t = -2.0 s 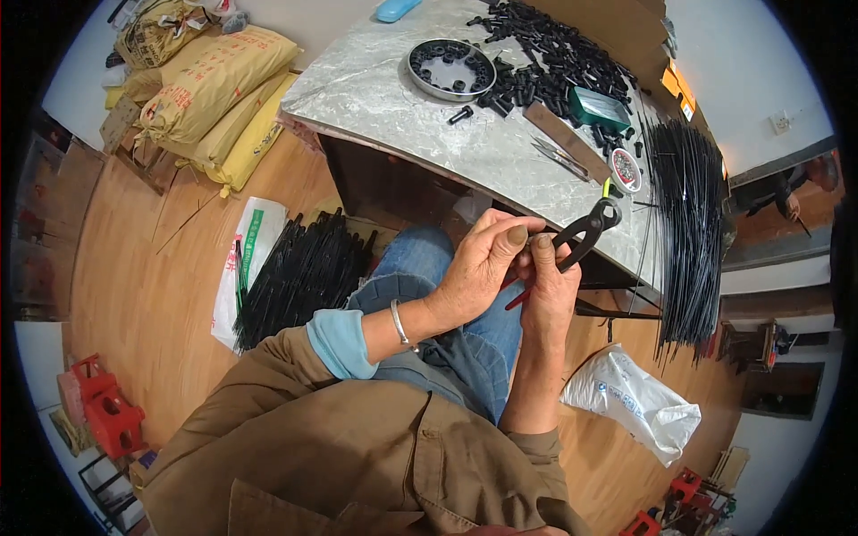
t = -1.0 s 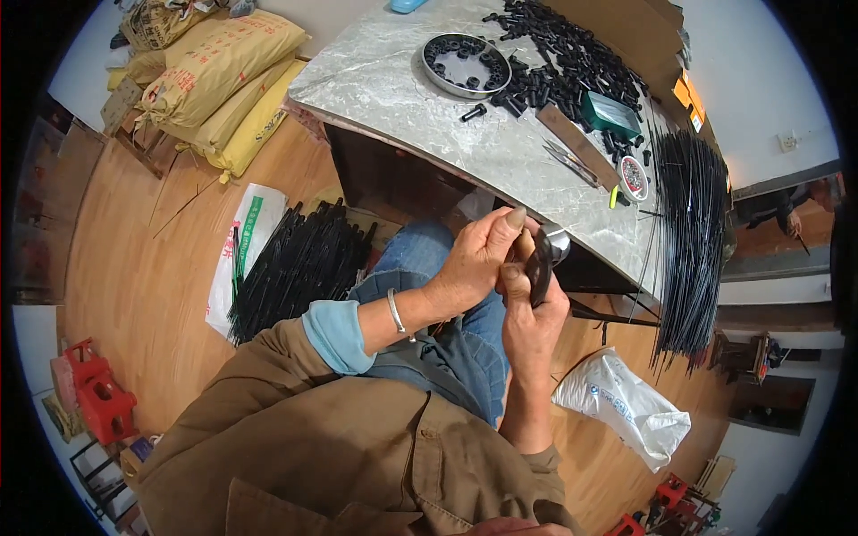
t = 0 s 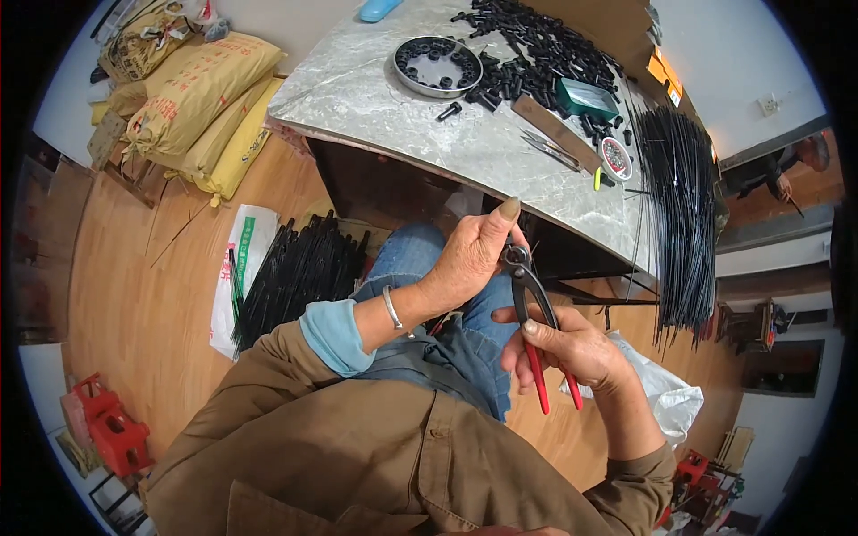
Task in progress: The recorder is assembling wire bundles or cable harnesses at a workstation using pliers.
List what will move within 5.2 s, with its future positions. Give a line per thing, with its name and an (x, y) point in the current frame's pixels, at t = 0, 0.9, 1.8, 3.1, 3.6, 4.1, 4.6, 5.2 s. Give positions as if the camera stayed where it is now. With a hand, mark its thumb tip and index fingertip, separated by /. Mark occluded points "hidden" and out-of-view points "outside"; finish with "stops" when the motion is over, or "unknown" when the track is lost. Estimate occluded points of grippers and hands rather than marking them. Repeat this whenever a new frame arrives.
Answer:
red-handled end-cutting pliers: (539, 322) (553, 317) (546, 166) stops
wired bundle of black umbrella ribs: (508, 249) (517, 254) (305, 269) hidden hidden hidden hidden hidden
fanned bunch of black umbrella ribs: hidden hidden hidden hidden hidden (681, 192) (714, 160) (689, 207)
left hand: (508, 203)/(518, 260) (524, 212)/(523, 262) (311, 221)/(315, 212) (330, 252)/(313, 239) (346, 254)/(334, 243) (350, 260)/(341, 252) (352, 265)/(347, 260) (346, 276)/(344, 276)
right hand: (525, 327)/(503, 326) (530, 317)/(537, 329) (529, 174)/(549, 167) (659, 195)/(663, 205) (666, 197)/(674, 200) (666, 190)/(674, 196) (708, 145)/(706, 157) (684, 209)/(691, 212)

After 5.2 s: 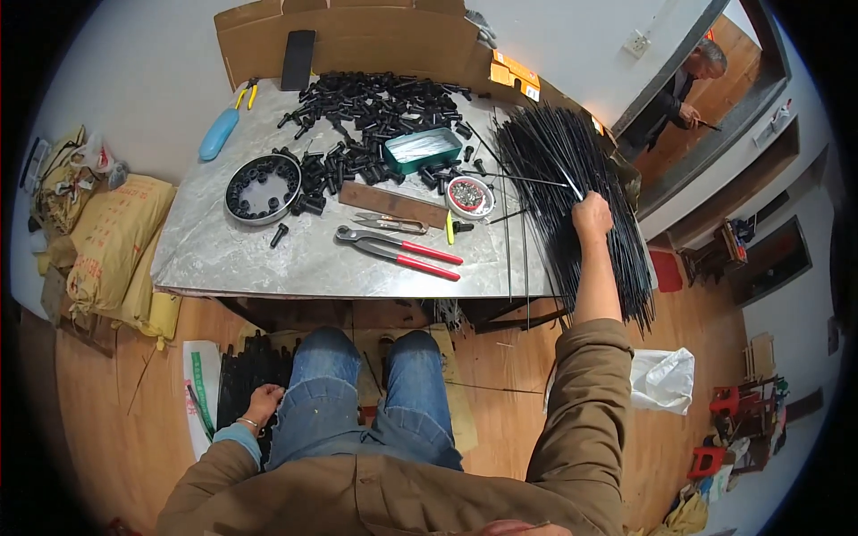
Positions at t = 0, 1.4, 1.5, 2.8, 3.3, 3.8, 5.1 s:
red-handled end-cutting pliers: (395, 249) (395, 249) (395, 249) (395, 249) (395, 249) (395, 249) (443, 253)
fanned bunch of black umbrella ribs: (582, 198) (345, 65) (346, 53) (320, 106) (394, 162) (333, 165) (291, 177)
single black umbrella rib: hidden hidden hidden (435, 354) (448, 270) (485, 245) hidden
left hand: (282, 390)/(282, 390) outside/(390, 28) outside/(399, 12) (292, 30)/(318, 28) (412, 129)/(429, 145) (357, 122)/(374, 143) (304, 153)/(325, 121)
right hand: (578, 204)/(587, 202) (338, 209)/(340, 218) (333, 186)/(333, 195) (444, 378)/(433, 383) (453, 284)/(424, 292) (493, 230)/(461, 234) (448, 227)/(450, 216)

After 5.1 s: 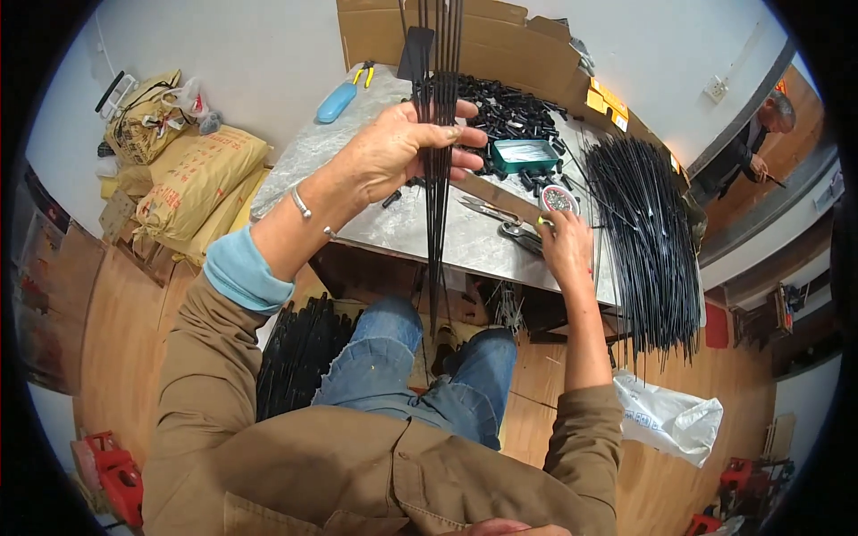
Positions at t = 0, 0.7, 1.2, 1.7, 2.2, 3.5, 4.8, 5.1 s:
fanned bunch of black umbrella ribs: (437, 147) (460, 146) (474, 186) (478, 223) (483, 232) (471, 195) (473, 213) (469, 211)
thin silver tie wire: hidden hidden hidden hidden hidden (524, 159) (518, 189) (522, 189)
left hand: (457, 131)/(469, 111) (479, 160)/(497, 157) (467, 238)/(484, 237) (474, 280)/(484, 277) (469, 285)/(487, 212) (489, 191)/(500, 190) (498, 191)/(506, 190) (496, 189)/(505, 188)
right hand: (540, 227)/(542, 218) (491, 181)/(509, 132) (477, 190)/(467, 162) (496, 166)/(475, 154) (467, 232)/(454, 230) (525, 157)/(525, 156) (537, 201)/(530, 187) (540, 200)/(534, 185)

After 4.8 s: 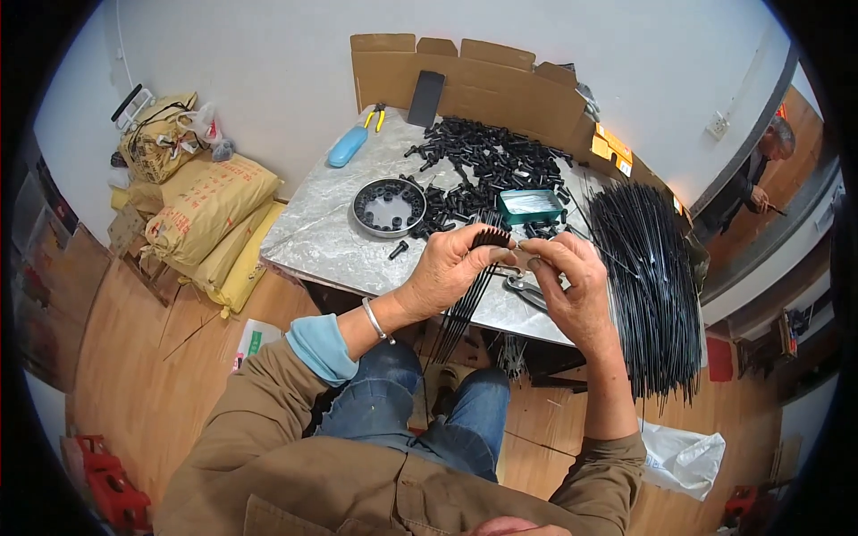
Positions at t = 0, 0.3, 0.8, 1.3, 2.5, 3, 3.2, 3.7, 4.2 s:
fanned bunch of black umbrella ribs: (476, 271) (472, 270) (476, 275) (476, 279) (483, 285) (487, 285) (486, 299) (484, 324) (483, 339)
left hand: (501, 250)/(509, 249) (500, 248)/(508, 247) (508, 257)/(517, 255) (506, 270)/(512, 252) (513, 275)/(515, 262) (496, 316)/(506, 279) (484, 331)/(488, 272) (483, 347)/(491, 283) (482, 363)/(489, 297)
right hand: (539, 261)/(532, 247) (542, 259)/(536, 246) (547, 252)/(542, 242) (536, 251)/(539, 240) (518, 255)/(529, 245) (502, 240)/(508, 233) (508, 237)/(513, 234) (512, 254)/(517, 253) (558, 230)/(556, 230)

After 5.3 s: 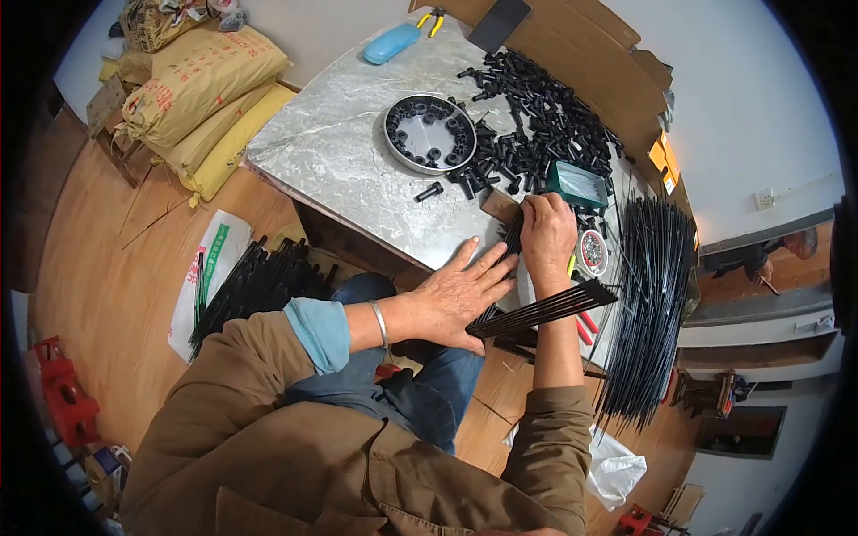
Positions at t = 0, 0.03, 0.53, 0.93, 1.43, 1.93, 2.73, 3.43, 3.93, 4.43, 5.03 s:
fanned bunch of black umbrella ribs: (493, 323) (494, 323) (497, 321) (492, 325) (488, 324) (485, 320) (477, 310) (478, 314) (486, 317) stops
thin silver tie wire: (606, 287) (607, 287) (598, 297) (596, 320) (591, 322) (576, 315) (525, 302) (537, 307) (559, 315) (575, 313) (592, 315)
thin silver tie wire: hidden hidden hidden (573, 177) (564, 182) (556, 195) (539, 222) (533, 219) stops
left hand: (483, 348)/(511, 280) (483, 348)/(511, 280) (479, 350)/(512, 282) (479, 352)/(508, 284) (478, 356)/(507, 283) (476, 354)/(504, 289) (468, 357)/(503, 283) (470, 357)/(502, 283) (477, 355)/(500, 284) stops
right hand: (531, 203)/(533, 203) (531, 203)/(533, 203) (579, 183)/(581, 181) (577, 180)/(581, 179) (571, 184)/(572, 182) (566, 210)/(567, 203) (559, 234)/(553, 227) (553, 227)/(551, 222) (554, 227)/(551, 223) (550, 224)/(548, 220) (549, 217)/(547, 212)

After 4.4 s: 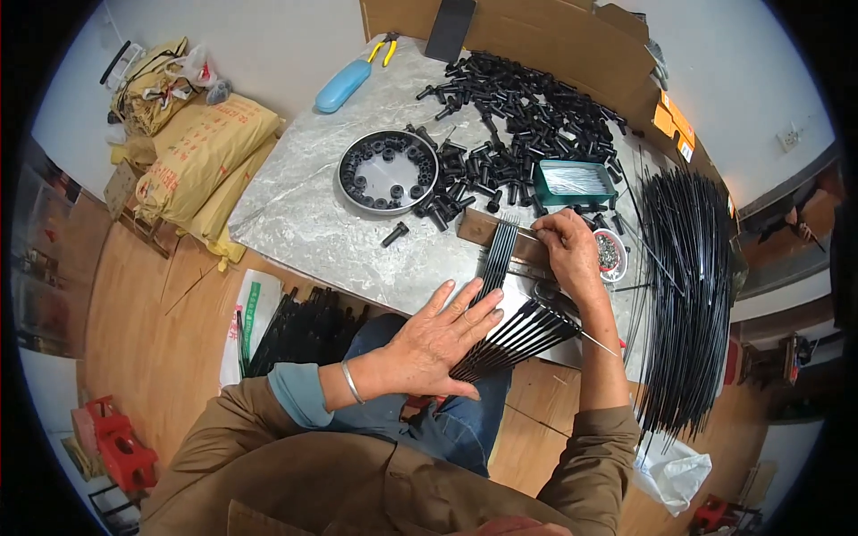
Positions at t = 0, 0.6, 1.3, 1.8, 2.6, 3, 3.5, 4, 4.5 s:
thin silver tie wire: (585, 334) (602, 335) (606, 330) (609, 327) (610, 326) (609, 338) (604, 339) (606, 344) (608, 345)
thin silver tie wire: (524, 229) (527, 228) (523, 222) (534, 233) (540, 206) (522, 227) stops

